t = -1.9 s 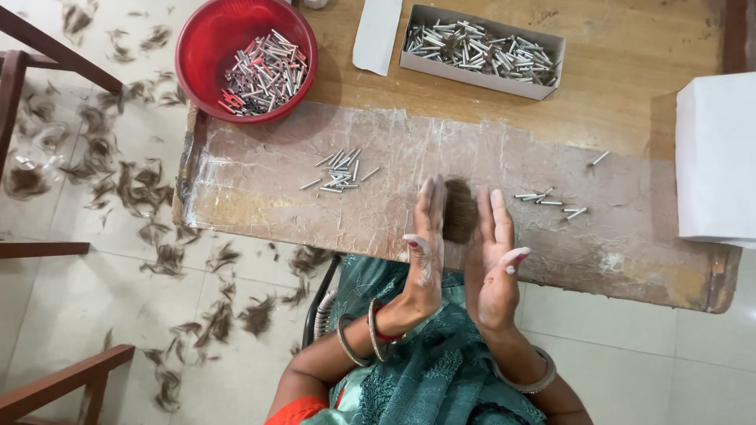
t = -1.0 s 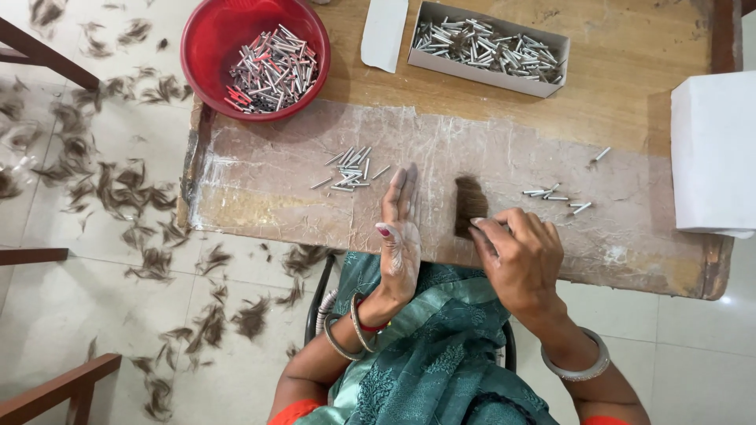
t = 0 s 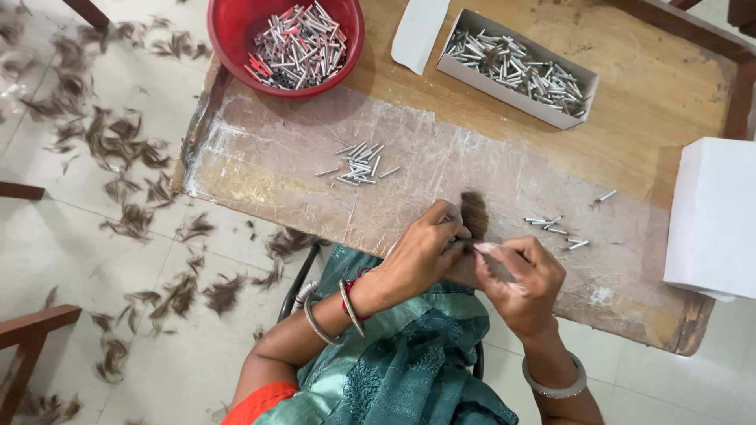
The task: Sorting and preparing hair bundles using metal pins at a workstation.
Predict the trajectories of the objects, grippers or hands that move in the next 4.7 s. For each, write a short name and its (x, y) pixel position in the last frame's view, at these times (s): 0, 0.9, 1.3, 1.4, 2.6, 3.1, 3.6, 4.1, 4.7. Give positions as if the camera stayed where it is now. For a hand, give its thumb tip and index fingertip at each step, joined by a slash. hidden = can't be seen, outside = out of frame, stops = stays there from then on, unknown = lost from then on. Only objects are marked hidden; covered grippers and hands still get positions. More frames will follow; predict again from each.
small metal tube: (327, 172) (327, 172) (327, 172) (327, 172) hidden (502, 258) (495, 265) (495, 246) (495, 262)
small tuft of brown hair: (469, 246) (481, 260) (481, 250) (487, 253) (503, 247) (503, 250) (492, 254) (502, 245) (501, 258)
left hand: (458, 251)/(464, 233) (472, 266)/(475, 263) (474, 246)/(481, 249) (476, 251)/(482, 258) (342, 170)/(342, 163) (473, 274)/(497, 259) (482, 274)/(493, 262) (484, 240)/(488, 237) (492, 262)/(496, 261)
right hand: (478, 253)/(485, 246) (489, 273)/(489, 270) (482, 261)/(491, 254) (490, 259)/(494, 258) (521, 245)/(511, 248) (502, 256)/(498, 247) (494, 261)/(491, 247) (504, 259)/(512, 235) (502, 267)/(506, 264)

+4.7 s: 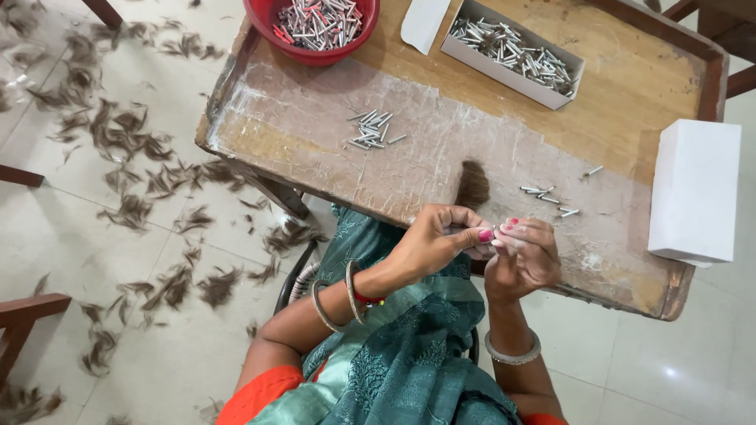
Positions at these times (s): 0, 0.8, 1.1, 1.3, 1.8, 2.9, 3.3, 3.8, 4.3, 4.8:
small metal tube: (489, 233) (486, 240) (485, 241) (486, 243) (478, 240) (456, 201) (457, 208) (437, 193) (419, 179) (419, 179)
small tuft of brown hair: (495, 229) (492, 236) (489, 238) (489, 240) hidden hidden hidden (522, 234) (535, 234) (543, 235)
left hand: (486, 233)/(490, 234) (472, 238)/(483, 231) (471, 239)/(483, 232) (471, 240)/(481, 234) (465, 236)/(472, 232) (445, 199)/(440, 196) (449, 206)/(446, 201) (412, 192)/(426, 179) (517, 250)/(533, 207) (523, 248)/(532, 198)
right hand: (496, 235)/(499, 234) (500, 244)/(501, 239) (498, 245)/(499, 242) (498, 246)/(498, 244) (491, 236)/(489, 235) (478, 219)/(482, 175) (477, 215)/(469, 204) (522, 236)/(519, 225) (599, 269)/(569, 215) (579, 263)/(540, 206)

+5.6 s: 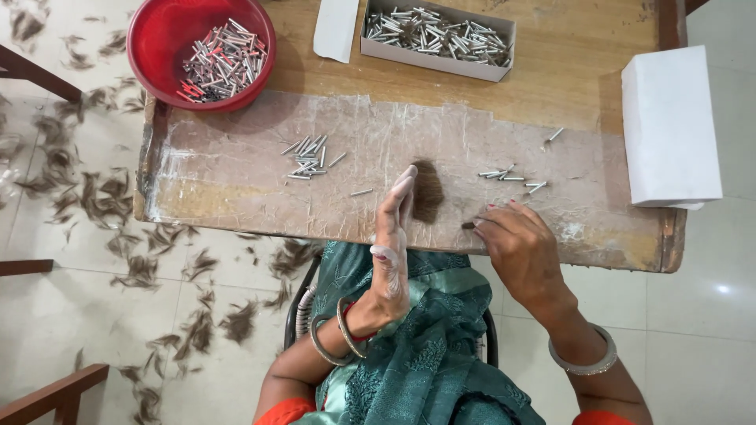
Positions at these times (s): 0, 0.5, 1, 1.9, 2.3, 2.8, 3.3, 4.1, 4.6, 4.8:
small metal tube: (361, 192) (361, 192) (361, 192) (361, 192) (361, 192) (406, 210) (467, 234) (450, 222) (455, 230) (460, 225)
small tuft of brown hair: (469, 226) (471, 221) (464, 258) (443, 225) (460, 233) (485, 226) (471, 223) (459, 221) (459, 230) (464, 224)
left hand: (376, 250)/(407, 179) (408, 243)/(428, 188) (454, 276)/(466, 246) (435, 222)/(441, 227) (448, 230)/(454, 229) (381, 206)/(378, 196) (456, 257)/(477, 231) (443, 212)/(446, 212) (452, 221)/(455, 224) (452, 220)/(458, 222)
right hand: (482, 231)/(480, 223) (483, 228)/(485, 222) (471, 268)/(463, 259) (451, 235)/(454, 225) (468, 226)/(469, 230) (493, 211)/(486, 211) (476, 229)/(465, 212) (466, 218)/(471, 202) (458, 225)/(461, 224) (464, 221)/(468, 223)

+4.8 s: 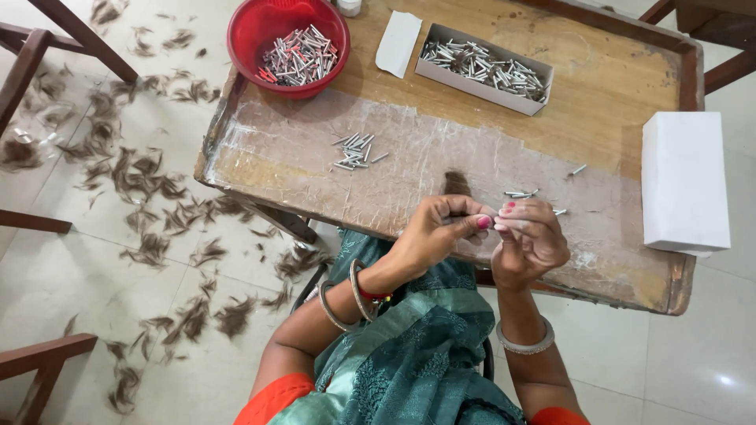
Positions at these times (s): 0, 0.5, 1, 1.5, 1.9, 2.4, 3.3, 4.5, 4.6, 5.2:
small metal tube: (491, 221) (482, 234) (480, 235) (472, 237) (457, 237) (464, 235) (463, 225) (462, 226) (463, 228) (461, 222)
small tuft of brown hair: (496, 218) (487, 232) (484, 235) hidden hidden hidden (471, 225) hidden hidden (473, 219)
left hand: (482, 218)/(487, 221) (465, 233)/(475, 225) (458, 233)/(475, 226) (454, 233)/(464, 227) (443, 233)/(449, 228) (448, 229)/(451, 226) (447, 223)/(443, 219) (459, 230)/(451, 218) (458, 229)/(450, 222) (451, 224)/(440, 216)
right hand: (496, 217)/(499, 220) (500, 235)/(498, 231) (490, 236)/(493, 232) (481, 237)/(482, 235) (471, 234)/(467, 231) (469, 233)/(467, 226) (494, 234)/(472, 218) (495, 225)/(477, 219) (493, 225)/(476, 219) (490, 219)/(483, 213)

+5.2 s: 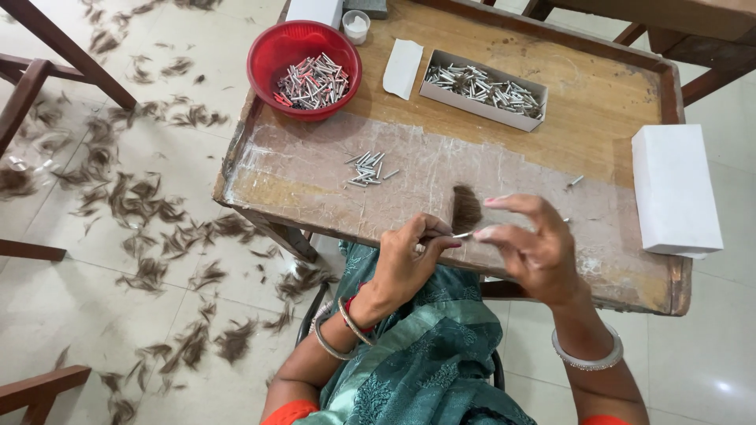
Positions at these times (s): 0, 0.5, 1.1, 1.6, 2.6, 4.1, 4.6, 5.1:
small metal tube: (462, 236) (458, 237) (473, 253) (495, 245) (539, 229) stops
left hand: (452, 238)/(441, 231) (446, 237)/(439, 227) (460, 251)/(465, 246) (448, 222)/(451, 198) (438, 220)/(444, 183) (391, 211)/(405, 172) (450, 217)/(448, 191) (453, 229)/(459, 216)
right hand: (489, 233)/(483, 227) (482, 238)/(465, 228) (490, 251)/(485, 245) (530, 236)/(541, 220) (528, 240)/(503, 196) (466, 224)/(470, 212) stops

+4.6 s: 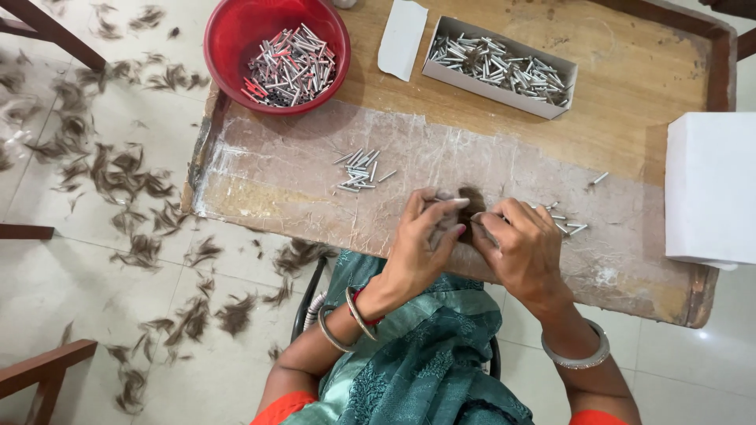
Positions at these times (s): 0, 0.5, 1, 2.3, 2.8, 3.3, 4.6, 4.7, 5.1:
small tuft of brown hair: hidden (466, 228) (483, 266) (459, 244) (479, 262) (521, 253) (490, 263) (492, 260) (492, 255)
left hand: (457, 224)/(455, 192) (460, 233)/(468, 218) (476, 288)/(492, 255) (447, 237)/(446, 238) (470, 257)/(477, 261) (383, 177)/(385, 175) (481, 269)/(491, 267) (478, 260)/(485, 260) (480, 252)/(485, 255)
right hand: (475, 229)/(480, 220) (477, 235)/(481, 225) (490, 274)/(488, 269) (494, 244)/(495, 234) (483, 261)/(486, 265) (533, 246)/(527, 242) (492, 278)/(488, 261) (494, 274)/(492, 258) (490, 260)/(495, 256)

